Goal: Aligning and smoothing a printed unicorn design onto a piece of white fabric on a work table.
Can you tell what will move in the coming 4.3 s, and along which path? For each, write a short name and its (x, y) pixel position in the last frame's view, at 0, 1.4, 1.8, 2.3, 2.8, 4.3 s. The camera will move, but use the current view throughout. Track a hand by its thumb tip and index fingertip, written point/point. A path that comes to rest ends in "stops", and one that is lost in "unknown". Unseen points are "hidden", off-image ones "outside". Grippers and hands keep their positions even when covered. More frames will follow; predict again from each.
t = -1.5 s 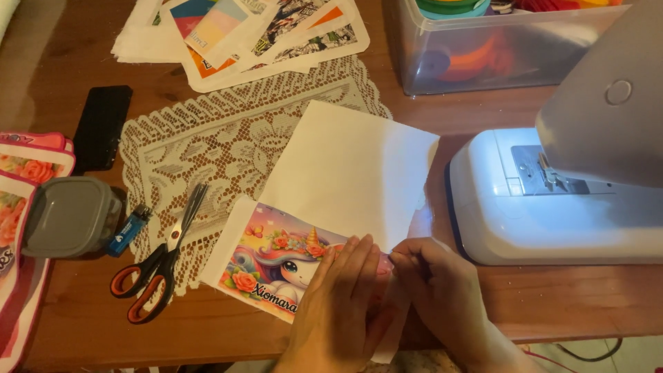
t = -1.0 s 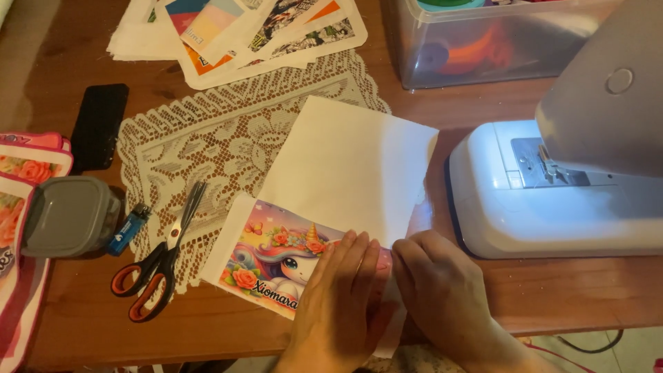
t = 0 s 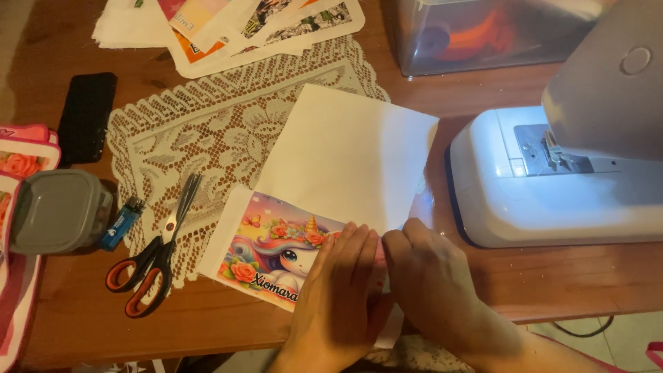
unicorn print fabric panel: (304, 264) (311, 259) (312, 260) (313, 261) (311, 260) (319, 263)
left hand: (382, 295)/(374, 238) (382, 287)/(377, 234) (386, 289)/(371, 233) (381, 283)/(358, 224) (351, 259)/(321, 207) (349, 337)/(351, 310)
right hand: (410, 256)/(401, 265) (391, 236)/(383, 239) (412, 244)/(404, 239) (422, 332)/(412, 303) unknown

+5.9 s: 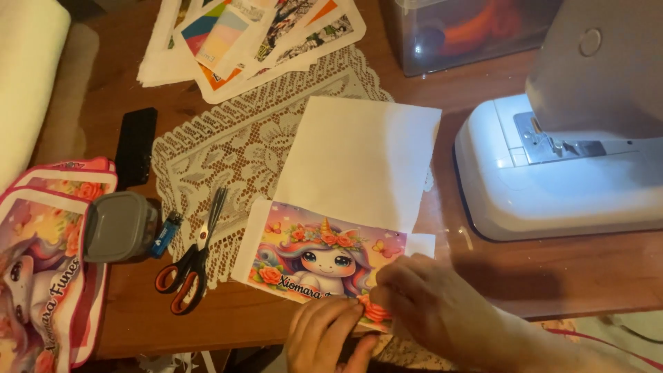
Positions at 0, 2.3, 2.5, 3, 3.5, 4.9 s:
left hand: (372, 336)/(363, 315) (364, 265)/(359, 244) (388, 256)/(386, 228) (384, 257)/(382, 227) (367, 237)/(373, 227) (369, 224)/(367, 224)
right hand: (378, 294)/(400, 297) (415, 228)/(419, 237) (414, 228)/(418, 237) (455, 253)/(446, 263) (402, 232)/(405, 230) (400, 225)/(408, 238)

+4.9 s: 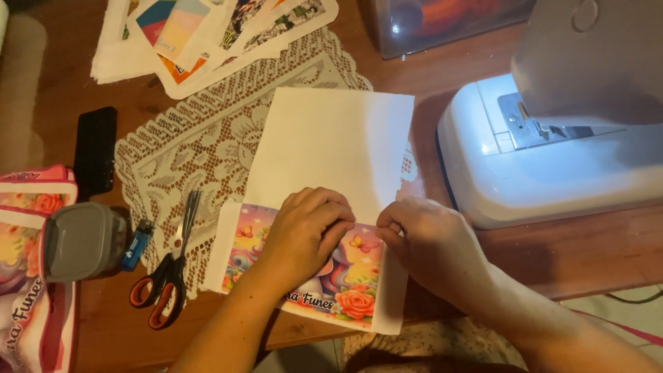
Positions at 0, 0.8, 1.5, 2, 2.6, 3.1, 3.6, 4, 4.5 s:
left hand: (351, 222)/(349, 221) (356, 227)/(356, 227) (356, 226)/(357, 230) (353, 244)/(361, 226) (347, 242)/(361, 228) (357, 247)/(362, 226) (393, 278)/(368, 226) stops
right hand: (383, 221)/(392, 234) (384, 222)/(394, 231) (386, 214)/(398, 230) (395, 225)/(398, 233) (392, 226)/(397, 235) (394, 226)/(397, 235) (424, 231)/(424, 231) (479, 245)/(473, 234) (448, 221)/(433, 236)

